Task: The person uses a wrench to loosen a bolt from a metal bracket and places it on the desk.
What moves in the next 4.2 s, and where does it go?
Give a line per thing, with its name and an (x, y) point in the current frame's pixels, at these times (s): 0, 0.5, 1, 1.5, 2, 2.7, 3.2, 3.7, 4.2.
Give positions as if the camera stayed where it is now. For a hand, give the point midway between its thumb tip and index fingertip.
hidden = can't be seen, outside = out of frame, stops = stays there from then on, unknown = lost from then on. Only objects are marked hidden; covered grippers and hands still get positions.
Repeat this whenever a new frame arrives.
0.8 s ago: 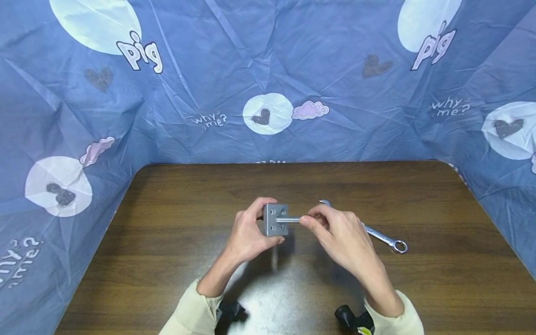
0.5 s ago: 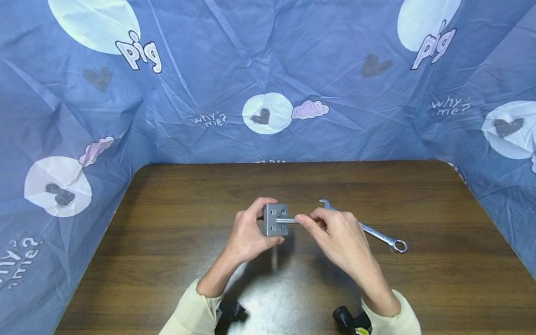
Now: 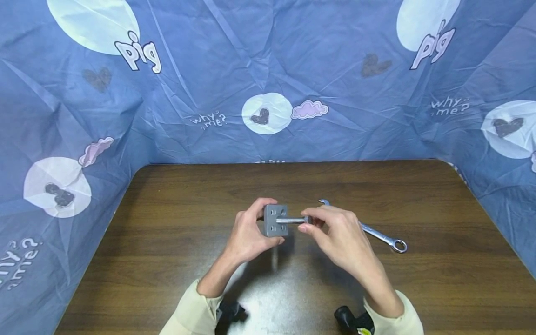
square metal bracket with holes: (276, 220) (275, 219) (275, 220) (275, 220) (275, 219) (274, 219) (274, 219) (271, 215) (260, 209)
silver hex bolt: (294, 221) (294, 220) (293, 221) (293, 220) (294, 220) (293, 220) (294, 220) (296, 213) (303, 208)
left hand: (277, 220) (276, 219) (276, 219) (276, 219) (276, 219) (276, 219) (276, 218) (272, 215) (260, 209)
right hand: (296, 220) (296, 214) (298, 221) (297, 219) (295, 213) (297, 219) (299, 220) (301, 211) (305, 206)

